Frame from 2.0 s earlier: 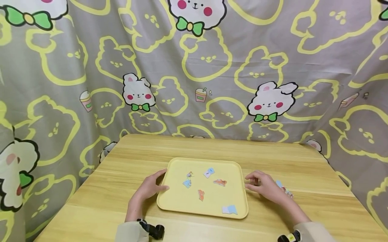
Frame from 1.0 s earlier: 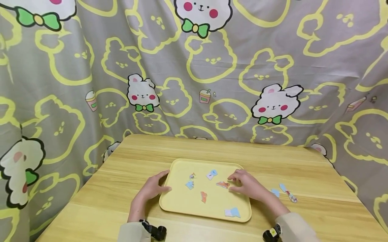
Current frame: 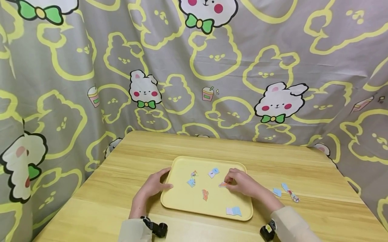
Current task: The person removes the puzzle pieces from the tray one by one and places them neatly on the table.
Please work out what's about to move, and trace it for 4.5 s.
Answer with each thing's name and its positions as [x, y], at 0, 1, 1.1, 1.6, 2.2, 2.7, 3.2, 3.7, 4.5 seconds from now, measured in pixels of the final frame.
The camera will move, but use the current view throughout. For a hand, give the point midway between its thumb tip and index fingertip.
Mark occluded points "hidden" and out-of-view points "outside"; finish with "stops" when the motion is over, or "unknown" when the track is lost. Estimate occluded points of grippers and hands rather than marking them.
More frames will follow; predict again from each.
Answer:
elongated orange and red puzzle piece: [225, 185] [226, 179] [226, 179] [230, 175] [232, 175] [236, 175] [245, 176] [255, 178] [273, 180]
right hand: [226, 187] [225, 183] [225, 182] [228, 178] [230, 178] [235, 178] [244, 179] [253, 180] [272, 182]

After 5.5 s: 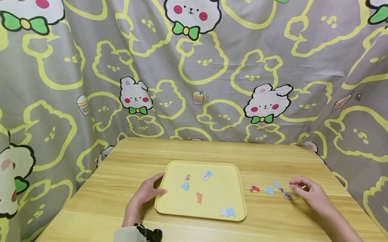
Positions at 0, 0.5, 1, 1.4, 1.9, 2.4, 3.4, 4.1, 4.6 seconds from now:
elongated orange and red puzzle piece: [292, 185] [300, 186] [299, 187] [296, 190] stops
right hand: [292, 186] [301, 188] [302, 191] [301, 194] [301, 196] [301, 197] [289, 190] [265, 190] [250, 194]

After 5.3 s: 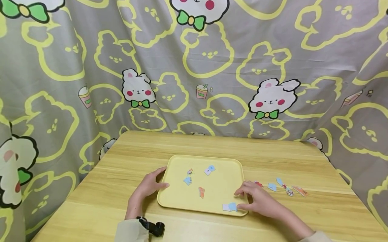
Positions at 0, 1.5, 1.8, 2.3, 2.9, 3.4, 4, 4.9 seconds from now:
plain pink and blue puzzle piece: [230, 207] [231, 202] [231, 200] [231, 199] [242, 198] [252, 198] [260, 198] [262, 202]
right hand: [236, 203] [234, 205] [235, 204] [235, 202] [247, 203] [256, 202] [265, 204] [268, 206]

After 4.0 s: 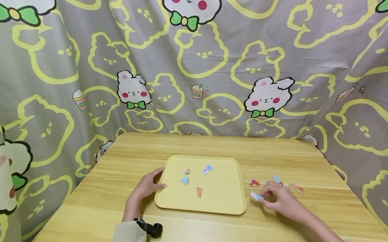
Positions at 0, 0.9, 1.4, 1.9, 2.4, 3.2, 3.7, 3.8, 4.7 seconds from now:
right hand: [262, 202] [264, 204] [264, 206] [263, 206] [258, 197] [237, 185] [222, 177] [219, 176] [206, 174]

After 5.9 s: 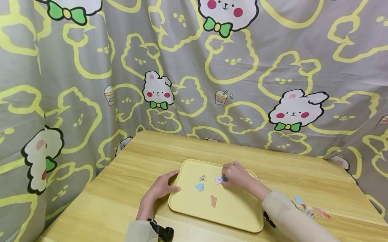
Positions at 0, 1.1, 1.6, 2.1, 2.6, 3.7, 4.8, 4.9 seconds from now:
blue and lilac puzzle piece with dark markings: [221, 179] [220, 177] [223, 178] [230, 181] [237, 185] [251, 192] [268, 200] [270, 201]
right hand: [224, 182] [222, 180] [224, 181] [232, 185] [239, 189] [254, 196] [271, 206] [273, 206]

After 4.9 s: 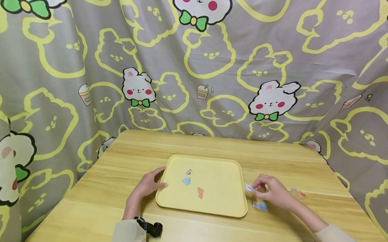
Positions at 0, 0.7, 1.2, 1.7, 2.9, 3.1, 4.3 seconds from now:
blue and lilac puzzle piece with dark markings: [251, 188] [266, 194] [271, 198] [275, 201] [276, 203] [275, 203] hidden
right hand: [254, 193] [271, 199] [276, 201] [280, 205] [280, 208] [278, 205] [240, 190]

